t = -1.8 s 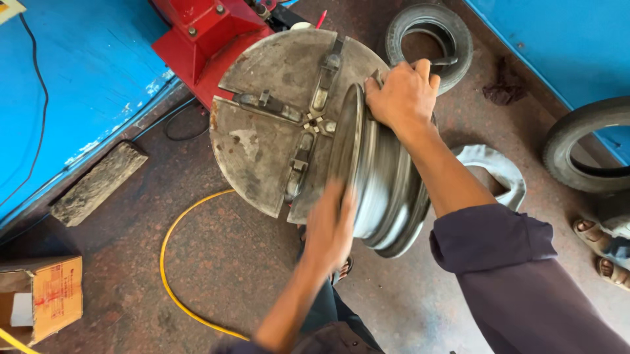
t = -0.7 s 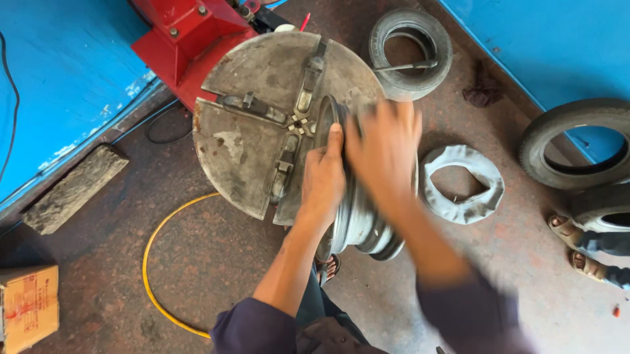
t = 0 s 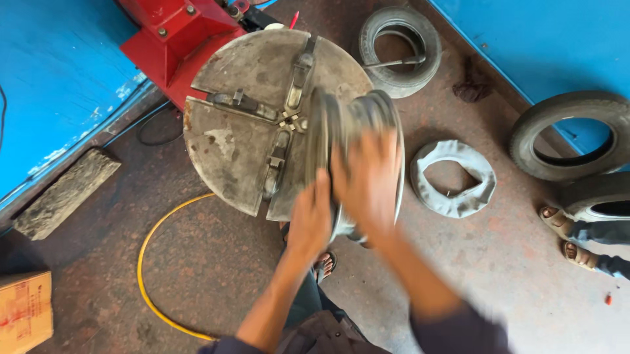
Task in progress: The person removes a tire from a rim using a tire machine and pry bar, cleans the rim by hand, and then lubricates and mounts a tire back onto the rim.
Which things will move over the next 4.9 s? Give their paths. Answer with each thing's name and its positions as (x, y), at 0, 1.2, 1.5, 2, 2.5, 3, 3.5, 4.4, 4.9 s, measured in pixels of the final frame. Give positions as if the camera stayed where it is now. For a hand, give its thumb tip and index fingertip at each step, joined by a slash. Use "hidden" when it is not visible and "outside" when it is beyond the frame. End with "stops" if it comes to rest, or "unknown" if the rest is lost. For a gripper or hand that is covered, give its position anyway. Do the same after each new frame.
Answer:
silver steel wheel rim: (354, 165) (358, 171) (359, 168) (350, 171) (361, 163) (363, 156) (360, 157) (346, 154) (351, 166)
small dark abrasive pad: hidden hidden (371, 87) (366, 133) hidden hidden hidden hidden (392, 168)
left hand: (323, 178)/(330, 196) (326, 140)/(339, 158) (327, 175)/(327, 178) (327, 195)/(326, 218) (335, 191)/(335, 211) (337, 181)/(341, 195) stops
right hand: (336, 161)/(344, 149) (342, 148)/(355, 152) (366, 95)/(385, 106) (359, 142)/(376, 134) (366, 168)/(367, 149) (367, 189)/(364, 157) (370, 170)/(364, 144) (356, 160)/(357, 149) (383, 170)/(394, 155)

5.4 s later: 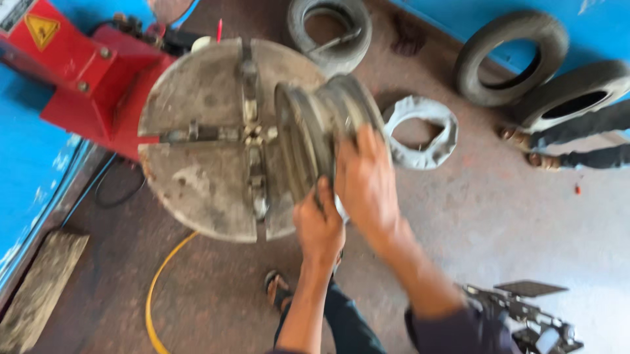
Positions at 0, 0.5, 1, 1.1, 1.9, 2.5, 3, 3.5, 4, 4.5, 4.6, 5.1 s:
silver steel wheel rim: (330, 148) (329, 156) (330, 160) (330, 158) (331, 163) (333, 166) (337, 185) (336, 158) (298, 217) (253, 146) (251, 145) (257, 136)
small dark abrasive pad: hidden hidden hidden hidden hidden (316, 103) (343, 149) (358, 174) (321, 127) (278, 73) (277, 74) (319, 64)
left hand: (326, 188)/(333, 202) (324, 190)/(331, 210) (323, 191)/(330, 210) (322, 190)/(330, 212) (327, 222)/(329, 234) (299, 167)/(322, 200) (314, 176)/(307, 200) (346, 135)/(307, 134) (312, 215)/(281, 206) (220, 205)/(209, 210) (215, 202)/(207, 208) (244, 149)/(214, 160)
right hand: (343, 155)/(341, 143) (333, 147)/(337, 150) (338, 152)/(343, 148) (333, 144)/(340, 147) (322, 106)/(332, 105) (297, 107)/(314, 101) (390, 273)/(399, 275) (350, 170)/(348, 186) (349, 198)/(341, 213) (274, 72)/(282, 81) (274, 80)/(286, 89) (309, 65)/(312, 77)

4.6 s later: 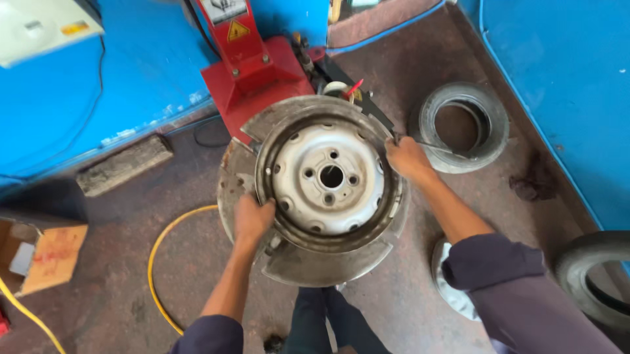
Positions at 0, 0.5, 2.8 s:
small dark abrasive pad: (397, 140) (441, 153) hidden
left hand: (272, 201)/(264, 198) (321, 182)/(293, 174) (496, 178)/(467, 155)
right hand: (389, 143)/(395, 155) (432, 148)/(427, 157) (540, 316)/(528, 316)

